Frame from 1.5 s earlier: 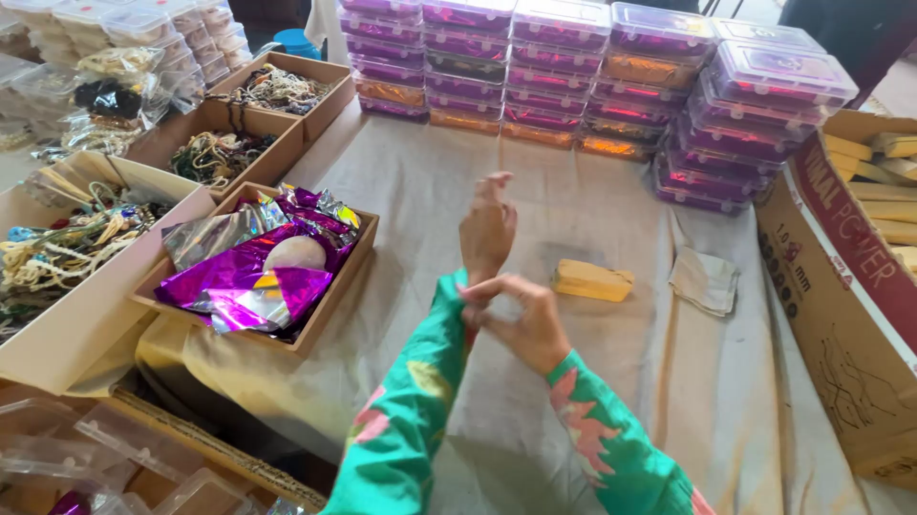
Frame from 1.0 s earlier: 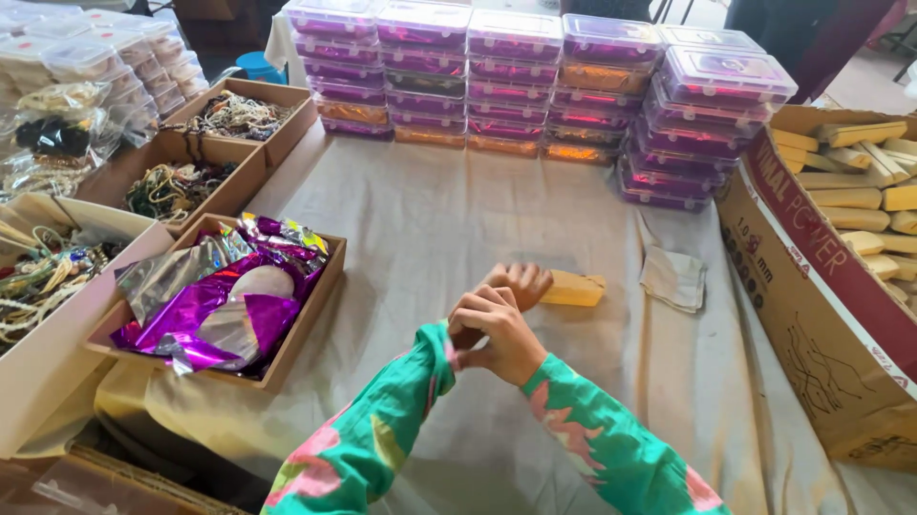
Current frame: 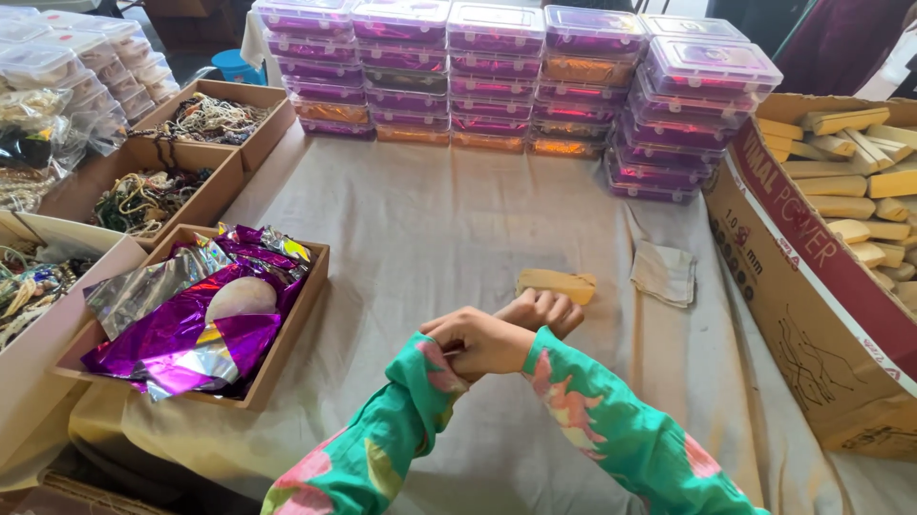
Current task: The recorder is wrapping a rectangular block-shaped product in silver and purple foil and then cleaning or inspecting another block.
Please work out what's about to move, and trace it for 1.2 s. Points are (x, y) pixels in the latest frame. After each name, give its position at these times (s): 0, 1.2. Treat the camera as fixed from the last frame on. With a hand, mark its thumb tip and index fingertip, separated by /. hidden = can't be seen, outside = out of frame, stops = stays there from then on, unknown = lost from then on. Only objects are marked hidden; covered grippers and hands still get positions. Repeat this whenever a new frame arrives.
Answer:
left hand: (557, 320)/(556, 315) (579, 323)/(575, 318)
right hand: (449, 361)/(420, 354) (454, 418)/(447, 387)

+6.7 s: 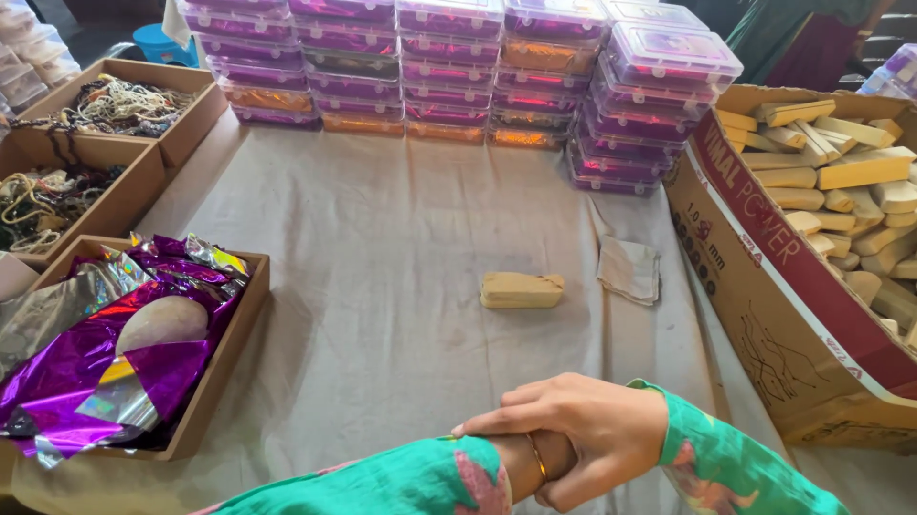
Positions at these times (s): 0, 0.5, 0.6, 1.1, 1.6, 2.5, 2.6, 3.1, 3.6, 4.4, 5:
silver and purple foil sheet: (69, 306) (69, 306) (69, 306) (69, 306) (69, 306) (69, 306) (69, 306) (69, 306) (69, 306) (30, 330) (79, 304)
thin gold bangle: (539, 458) (532, 430) (539, 436) (607, 287) (508, 310) hidden hidden hidden hidden hidden hidden
right hand: (554, 498)/(461, 431) (544, 491)/(463, 416) (561, 480)/(470, 422) (629, 298)/(570, 256) (566, 280)/(530, 248) (543, 286)/(526, 256) (560, 295)/(523, 250) (518, 248)/(578, 217) (546, 316)/(504, 289) (532, 289)/(545, 273) (515, 317)/(528, 274)

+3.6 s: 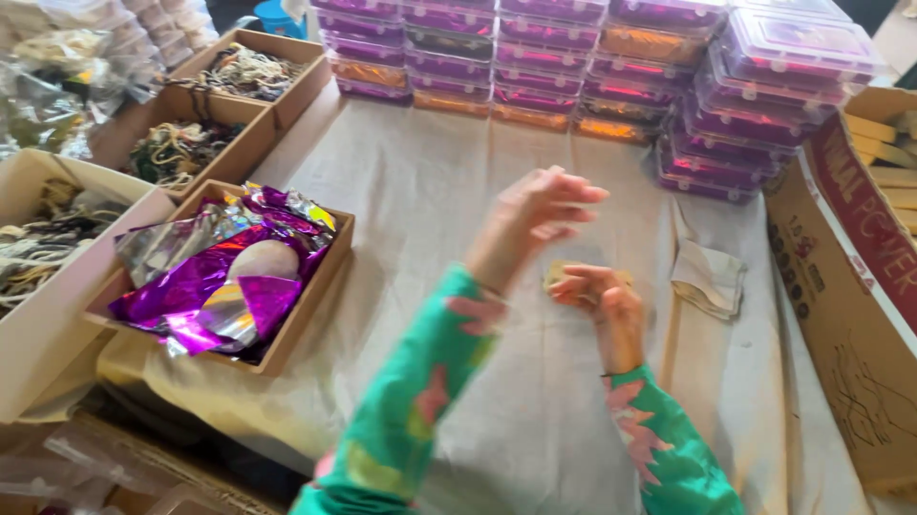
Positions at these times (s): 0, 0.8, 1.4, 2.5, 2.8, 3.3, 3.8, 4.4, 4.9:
silver and purple foil sheet: (175, 239) (162, 252) (198, 235) (533, 237) (553, 271) (594, 278) (587, 265) (571, 247) (600, 247)
left hand: (551, 174)/(578, 185) (190, 293)/(167, 276) (194, 246)/(182, 237) (578, 261)/(569, 258) (604, 304)/(593, 293) (596, 342)/(596, 309) (603, 318)/(614, 299) (601, 311)/(603, 284) (608, 319)/(605, 274)
right hand: (609, 300)/(569, 269) (597, 275)/(614, 259) (576, 302)/(596, 261) (586, 287)/(597, 253) (605, 292)/(600, 256) (642, 275)/(643, 255) (631, 274)/(634, 252) (612, 273)/(617, 244) (627, 276)/(650, 230)

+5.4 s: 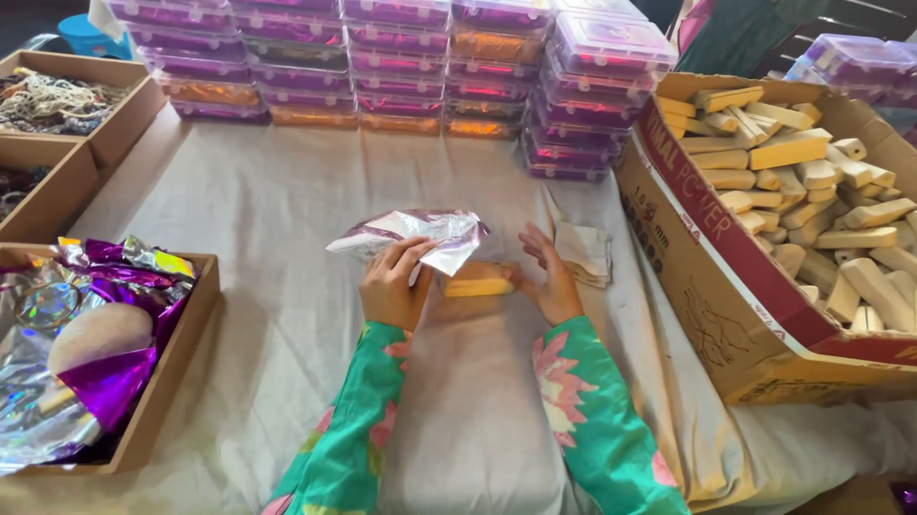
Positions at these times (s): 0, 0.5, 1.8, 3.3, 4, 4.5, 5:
pale yellow wooden block stack: (477, 280) (487, 277) (483, 261) (482, 287) (490, 294) (486, 290) (485, 287)
silver and purple foil sheet: (413, 236) (441, 231) (450, 263) (474, 258) (476, 268) (479, 265) (461, 255)
left hand: (426, 264)/(429, 243) (446, 275)/(454, 260) (497, 322)/(467, 281) (462, 316)/(443, 250) (446, 262)/(435, 250) (466, 244)/(454, 231) (426, 208)/(415, 200)
right hand: (507, 272)/(538, 220) (492, 293)/(506, 246) (485, 286)/(499, 255) (486, 309)/(492, 270) (498, 317)/(495, 279) (496, 314)/(493, 279) (493, 313)/(489, 274)

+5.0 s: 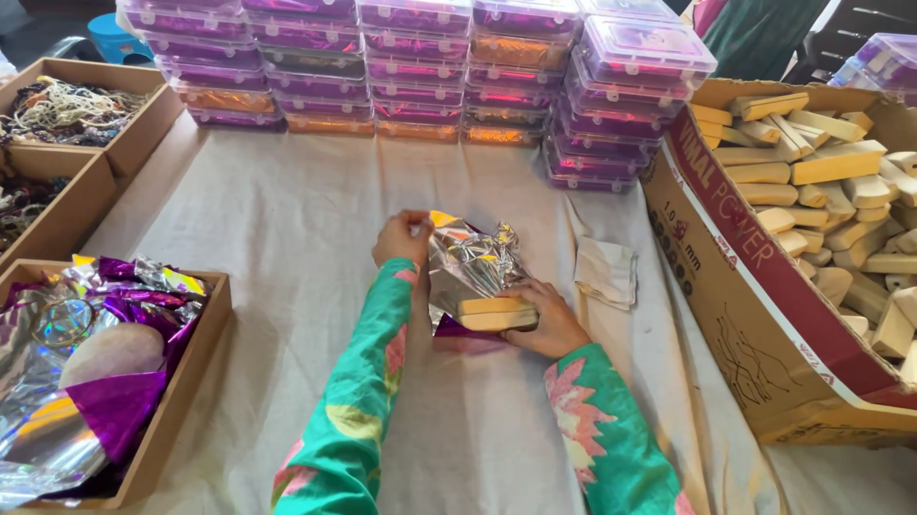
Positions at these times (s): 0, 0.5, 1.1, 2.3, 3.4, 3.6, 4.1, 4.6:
silver and purple foil sheet: (473, 272) (491, 274) (496, 273) (486, 279) (493, 284) (498, 289) stops
left hand: (437, 223)/(426, 214) (496, 234)/(491, 231) (501, 271)/(498, 259) (478, 335)/(467, 287) (481, 334)/(479, 306) (484, 320)/(475, 291) (478, 309)/(456, 303) (470, 291)/(459, 288)
right hand: (506, 337)/(502, 295) (507, 337)/(505, 296) (505, 339)/(504, 294) (528, 330)/(523, 291) (523, 335)/(520, 305) (527, 323)/(530, 306) (524, 308)/(524, 302) (525, 308)/(524, 304)

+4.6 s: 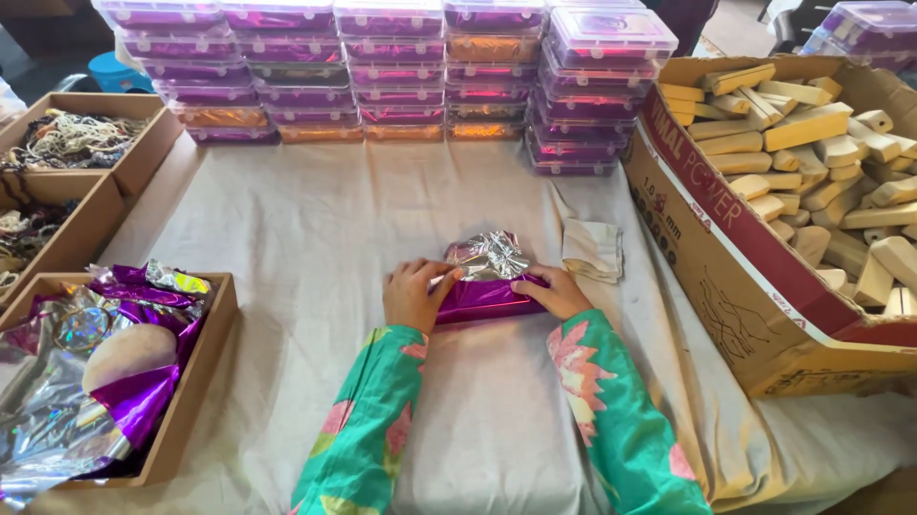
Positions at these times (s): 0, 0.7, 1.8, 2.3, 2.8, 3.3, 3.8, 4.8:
left hand: (459, 272)/(450, 272) (487, 309)/(478, 293) (488, 313)/(481, 272) (480, 310)/(472, 260) (457, 255)/(437, 232) (454, 252)/(428, 229) (471, 273)/(443, 224) (464, 271)/(456, 264)
right hand: (515, 288)/(515, 285) (526, 263)/(527, 253) (506, 309)/(502, 272) (508, 306)/(504, 268) (510, 305)/(503, 270) (508, 311)/(507, 275) (506, 311)/(506, 276) (509, 283)/(514, 270)

